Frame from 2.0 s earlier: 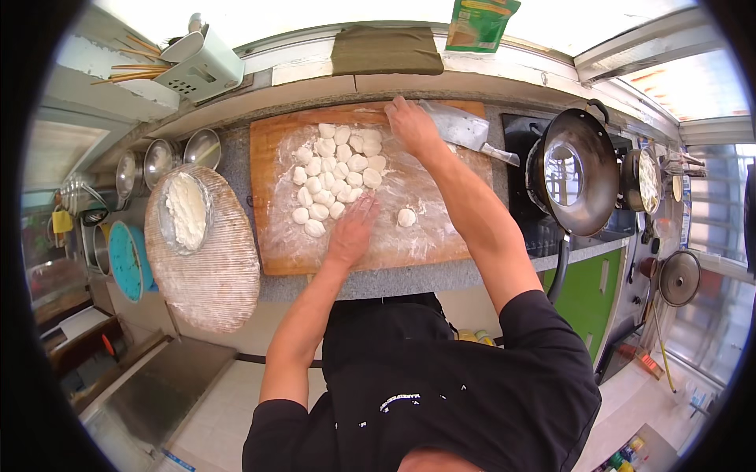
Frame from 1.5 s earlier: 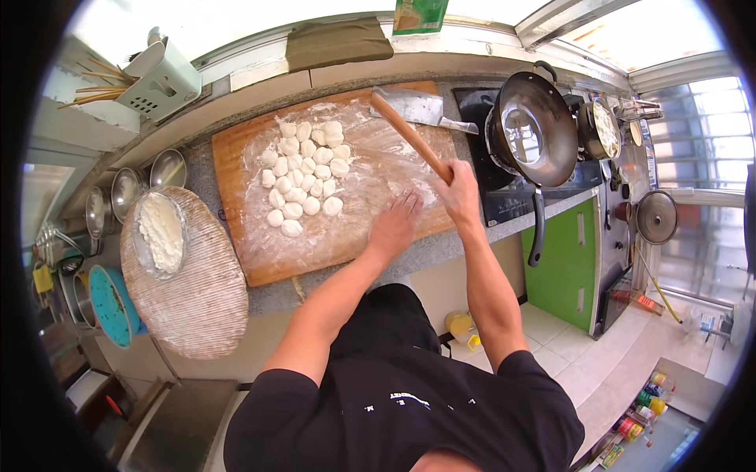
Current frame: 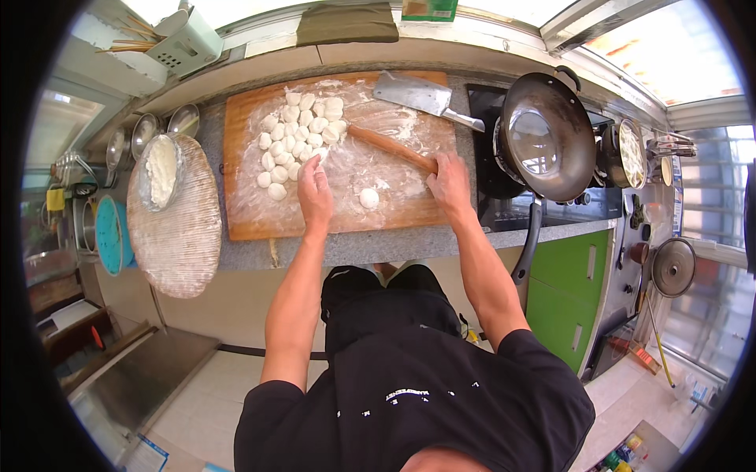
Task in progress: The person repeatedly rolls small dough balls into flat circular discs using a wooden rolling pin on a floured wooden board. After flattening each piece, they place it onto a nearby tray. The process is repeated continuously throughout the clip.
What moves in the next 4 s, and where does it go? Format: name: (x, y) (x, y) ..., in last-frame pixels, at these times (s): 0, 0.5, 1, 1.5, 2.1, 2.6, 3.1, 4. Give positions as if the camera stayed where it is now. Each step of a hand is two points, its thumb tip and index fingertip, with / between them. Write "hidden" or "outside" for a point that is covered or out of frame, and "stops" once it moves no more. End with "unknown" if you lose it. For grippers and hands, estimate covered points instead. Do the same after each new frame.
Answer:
wooden rolling pin: (399, 150) (383, 204) (379, 198) (380, 212) (364, 183) (382, 213) (369, 185) (380, 211)
left hand: (321, 167)/(320, 155) (355, 198)/(348, 173) (358, 188)/(344, 160) (355, 191)/(349, 189) (331, 154)/(309, 137) (355, 193)/(347, 179) (344, 177)/(324, 153) (372, 185)/(368, 178)
right hand: (432, 173)/(435, 160) (406, 212)/(404, 199) (386, 195)/(396, 160) (405, 219)/(400, 206) (374, 158)/(378, 123) (400, 218)/(396, 196) (383, 175)/(381, 146) (410, 208)/(403, 197)

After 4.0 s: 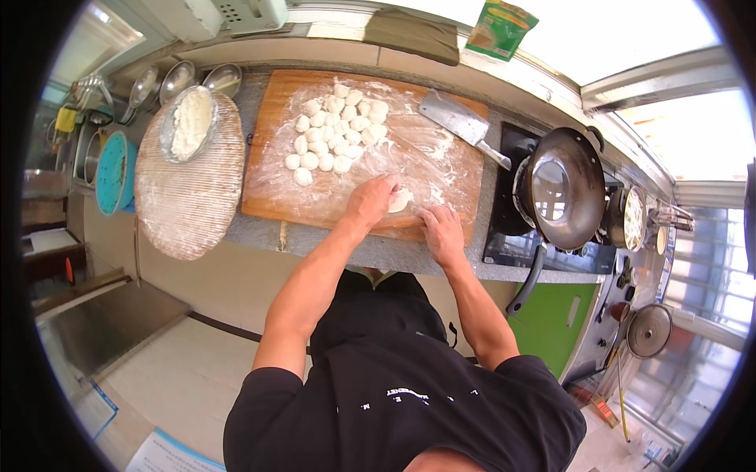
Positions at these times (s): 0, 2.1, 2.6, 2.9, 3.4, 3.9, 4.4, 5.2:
wooden rolling pin: (396, 221) (421, 174) (401, 185) (404, 206) (406, 221) (402, 186) (402, 212) (394, 183)
small white dough piece: (399, 199) (198, 168) stops
small white dough piece: (302, 176) (302, 176) (393, 195) (395, 193) (395, 203) (399, 188) (396, 196) (390, 199)
left hand: (395, 194)/(392, 187) (362, 161)/(357, 143) (386, 170)/(374, 139) (386, 204)/(381, 174) (373, 193)/(365, 189) (387, 139)/(377, 111) (391, 202)/(389, 184) (373, 137)/(358, 111)
right hand: (424, 224)/(421, 213) (446, 198)/(449, 186) (412, 179)/(428, 149) (418, 221)/(421, 199) (424, 229)/(421, 217) (413, 166)/(436, 140) (410, 226)/(417, 204) (406, 165)/(426, 137)

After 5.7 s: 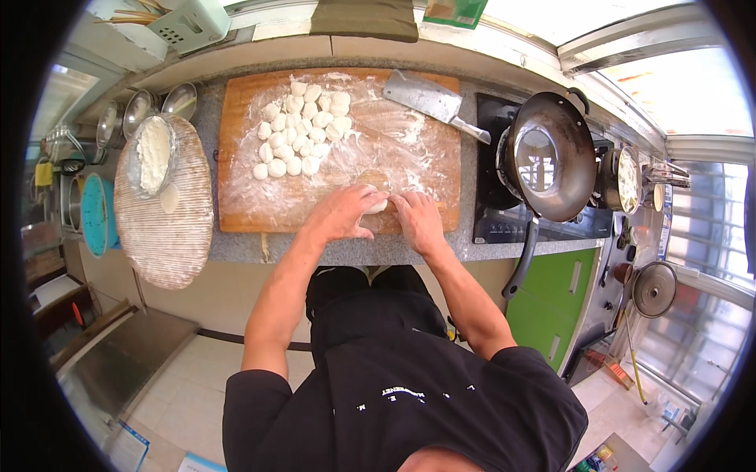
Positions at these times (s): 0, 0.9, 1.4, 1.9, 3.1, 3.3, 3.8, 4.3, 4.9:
wooden rolling pin: (387, 208) (364, 191) (404, 167) (417, 163) (387, 198) (395, 204) (381, 213) (368, 172) (379, 211)
small white dough piece: (376, 203) (161, 217) stops
small white dough piece: (278, 168) (278, 168) (312, 193) hidden (377, 200) (380, 203) (366, 192) (367, 182) (364, 185)
small white dough piece: (294, 166) (294, 166) (311, 181) (291, 188) stops
left hand: (372, 230)/(385, 194) (161, 232)/(153, 231) (316, 203)/(307, 191) (408, 183)/(397, 154) (366, 192)/(351, 160) (378, 218)/(378, 180) (337, 189)/(331, 186) (340, 139)/(319, 111) (351, 190)/(348, 172)
right hand: (398, 214)/(393, 196) (392, 200)/(389, 186) (425, 194)/(428, 181) (433, 191)/(439, 178) (391, 199)/(405, 163) (401, 212)/(400, 188) (408, 215)/(401, 204) (378, 151)/(392, 119) (394, 217)/(390, 198)

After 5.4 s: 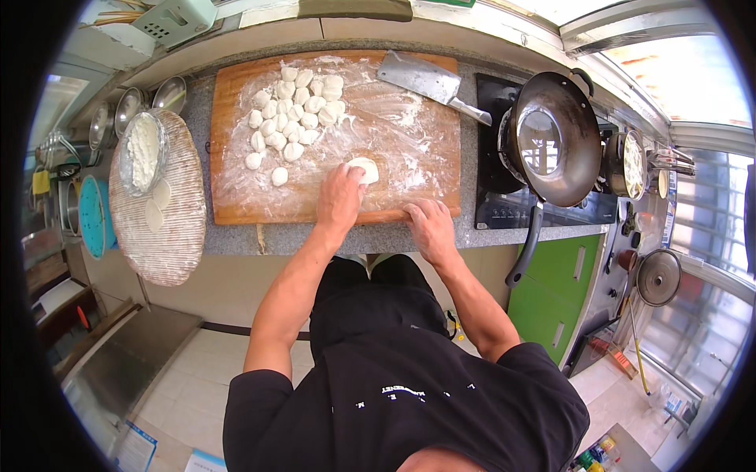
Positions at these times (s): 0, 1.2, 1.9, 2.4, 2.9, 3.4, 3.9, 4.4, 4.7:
wooden rolling pin: (392, 215) (400, 220) (417, 219) (425, 210) (421, 178) (379, 193) (363, 168) (378, 208) (376, 194)
left hand: (363, 188)/(361, 175) (360, 191)/(360, 181) (356, 200)/(356, 193) (358, 186)/(357, 181) (381, 189)/(376, 157) (337, 198)/(323, 171) (335, 145)/(320, 115) (347, 174)/(340, 171) (343, 172)/(328, 145)
right hand: (409, 220)/(406, 206) (418, 230)/(417, 215) (440, 230)/(443, 216) (442, 226)/(449, 212) (441, 202)/(449, 189) (399, 198)/(394, 182) (374, 148)/(391, 113) (394, 213)/(392, 196) (395, 202)/(396, 176)

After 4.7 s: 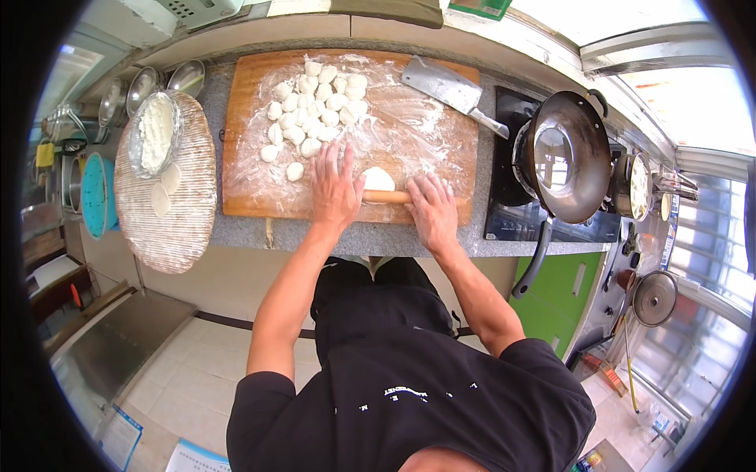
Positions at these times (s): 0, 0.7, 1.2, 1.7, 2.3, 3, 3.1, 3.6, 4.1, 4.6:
wooden rolling pin: (390, 197) (395, 203) (396, 196) (392, 176) (433, 167) (409, 178) (398, 191) (393, 191) (400, 198) (389, 195)
small white dough piece: (377, 183) (382, 179) (322, 163) (176, 215) stops
small white dough piece: (294, 171) (294, 171) (294, 171) (294, 171) (294, 171) (294, 171) (294, 171) (382, 188) (380, 180) (376, 183)
left hand: (358, 172)/(346, 144) (377, 175)/(371, 162) (310, 158)/(312, 151) (237, 183)/(233, 174) (399, 163)/(393, 145) (333, 158)/(329, 137) (348, 175)/(343, 152) (364, 192)/(354, 156) (376, 177)/(374, 166) (360, 174)/(344, 142)
right hand: (408, 206)/(411, 181) (413, 215)/(416, 198) (420, 209)/(419, 191) (417, 194)/(419, 177) (447, 197)/(456, 183) (423, 193)/(426, 176) (412, 203)/(411, 185) (391, 206)/(407, 168) (409, 205)/(404, 190) (393, 198)/(398, 168)

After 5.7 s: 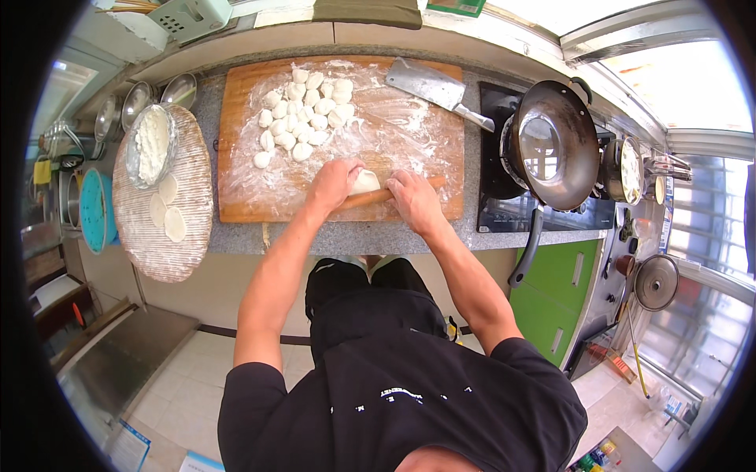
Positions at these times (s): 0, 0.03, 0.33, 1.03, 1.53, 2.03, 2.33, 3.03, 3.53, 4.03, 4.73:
wooden rolling pin: (382, 195) (382, 197) (382, 196) (376, 189) (383, 216) (368, 195) (352, 168) (371, 201) (353, 185) (363, 155) (421, 160)
small white dough piece: (365, 182) (364, 185) (366, 194) (368, 195) (367, 194) (348, 185) (348, 184) (352, 183) (229, 170) (179, 208) (179, 208)
small white dough piece: (262, 159) (262, 159) (262, 159) (262, 159) (262, 159) (262, 159) (262, 159) (262, 159) (262, 159) (262, 159) (374, 181)
left hand: (361, 172)/(362, 167) (359, 168)/(360, 164) (343, 172)/(340, 163) (353, 184)/(340, 156) (363, 180)/(359, 172) (325, 188)/(305, 170) (309, 139)/(282, 119) (346, 175)/(342, 169) (217, 176)/(217, 171) (264, 168)/(253, 155) (380, 166)/(370, 155)
right hand: (391, 203)/(389, 186) (392, 204)/(389, 189) (397, 201)/(393, 187) (381, 201)/(386, 161) (401, 215)/(394, 205) (388, 201)/(381, 186) (354, 148)/(362, 113) (391, 204)/(388, 189) (382, 191)/(378, 174) (383, 182)/(388, 166) (429, 192)/(440, 180)

